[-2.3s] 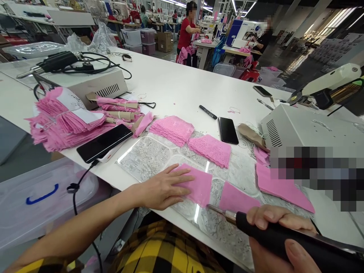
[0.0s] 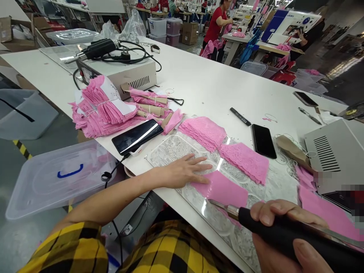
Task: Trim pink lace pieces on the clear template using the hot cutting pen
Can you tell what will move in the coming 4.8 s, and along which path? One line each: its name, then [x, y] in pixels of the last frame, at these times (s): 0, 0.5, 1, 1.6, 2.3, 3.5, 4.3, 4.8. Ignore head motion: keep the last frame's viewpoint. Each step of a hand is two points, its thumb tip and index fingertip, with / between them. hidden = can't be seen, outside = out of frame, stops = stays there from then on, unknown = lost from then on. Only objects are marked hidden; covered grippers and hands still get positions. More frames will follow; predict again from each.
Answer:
black hot cutting pen: [293, 239] [286, 230] [280, 228] [268, 213] [262, 207] [269, 211] outside [338, 266]
left hand: [189, 175]/[208, 183] [191, 175]/[208, 184] [192, 173]/[209, 182] [191, 172]/[208, 181] [192, 173]/[206, 182] [186, 174]/[198, 181] [184, 179]/[200, 187] [182, 179]/[196, 186]
right hand: [297, 235]/[290, 220] [284, 228]/[280, 213] [282, 227]/[275, 211] [256, 205]/[256, 191] [244, 196]/[246, 190] [264, 206]/[261, 191] outside unknown

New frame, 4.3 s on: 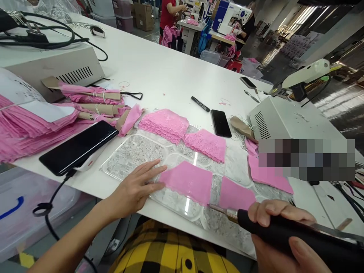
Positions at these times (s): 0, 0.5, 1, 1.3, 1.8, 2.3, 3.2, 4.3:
black hot cutting pen: [296, 239] [266, 222] [236, 206] [212, 193] [207, 188] [209, 185] [253, 172] [247, 172]
left hand: [149, 183]/[166, 187] [146, 183]/[162, 186] [143, 180]/[163, 179] [140, 180]/[158, 185] [139, 183]/[158, 188] [139, 184]/[159, 187] [136, 182]/[162, 179] [136, 183]/[162, 179]

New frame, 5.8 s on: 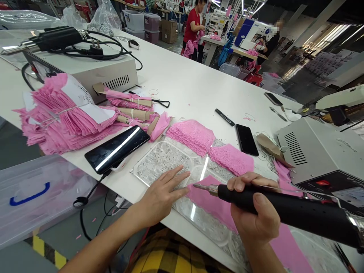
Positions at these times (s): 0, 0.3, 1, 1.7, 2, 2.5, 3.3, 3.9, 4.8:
black hot cutting pen: [282, 209] [287, 210] [335, 218] [363, 229] [357, 227] outside outside outside outside
left hand: [166, 189]/[190, 190] [165, 188]/[190, 190] [168, 185]/[193, 187] [169, 184]/[193, 187] stops
right hand: [255, 193]/[255, 185] [254, 191]/[256, 186] [293, 194]/[297, 190] [312, 201]/[315, 197] [308, 200]/[311, 198] [333, 213]/[337, 209] [351, 234]/[350, 224] [343, 232]/[344, 225] [344, 233]/[343, 228]

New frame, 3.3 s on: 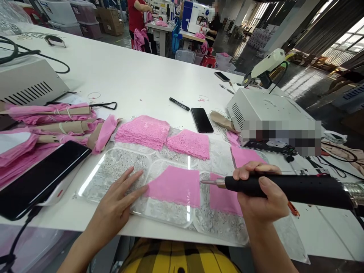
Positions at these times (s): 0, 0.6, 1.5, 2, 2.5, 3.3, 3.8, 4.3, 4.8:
black hot cutting pen: [284, 189] [284, 190] [285, 192] [290, 207] [294, 206] [304, 189] [326, 193] [363, 213] outside
right hand: [260, 180]/[259, 172] [256, 181]/[255, 175] [256, 182]/[255, 178] [267, 198]/[264, 189] [266, 196]/[263, 189] [274, 175]/[275, 169] [292, 178]/[293, 172] [323, 194]/[325, 189] [327, 195]/[329, 190]

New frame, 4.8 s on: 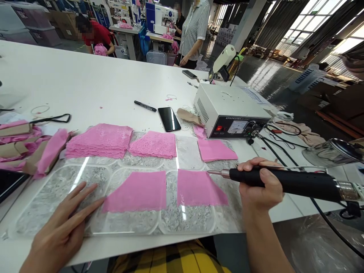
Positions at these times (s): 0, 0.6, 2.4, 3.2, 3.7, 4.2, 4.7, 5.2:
black hot cutting pen: [284, 182] [297, 191] [326, 209] [345, 221] [273, 181] [269, 177] [260, 176] [250, 171]
right hand: [261, 172]/[262, 168] [270, 181]/[270, 175] [293, 195]/[290, 188] [308, 205]/[306, 197] [250, 171]/[251, 166] [245, 170]/[246, 165] [237, 167]/[238, 162] [229, 166]/[230, 162]

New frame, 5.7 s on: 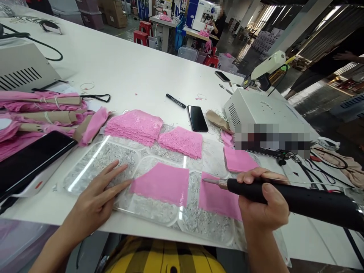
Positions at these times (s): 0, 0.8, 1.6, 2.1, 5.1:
black hot cutting pen: [293, 199] [293, 206] [302, 214] [311, 222] [303, 264]
pink lace piece: [164, 183] [164, 183] [164, 183] [164, 183] [174, 189]
left hand: [111, 191]/[134, 184] [112, 190]/[134, 183] [113, 189]/[133, 183] [121, 200]/[144, 193] [149, 179]/[152, 180]
right hand: [261, 186]/[263, 180] [265, 195]/[264, 188] [276, 201]/[276, 193] [296, 211]/[295, 202] [224, 247]/[222, 230]

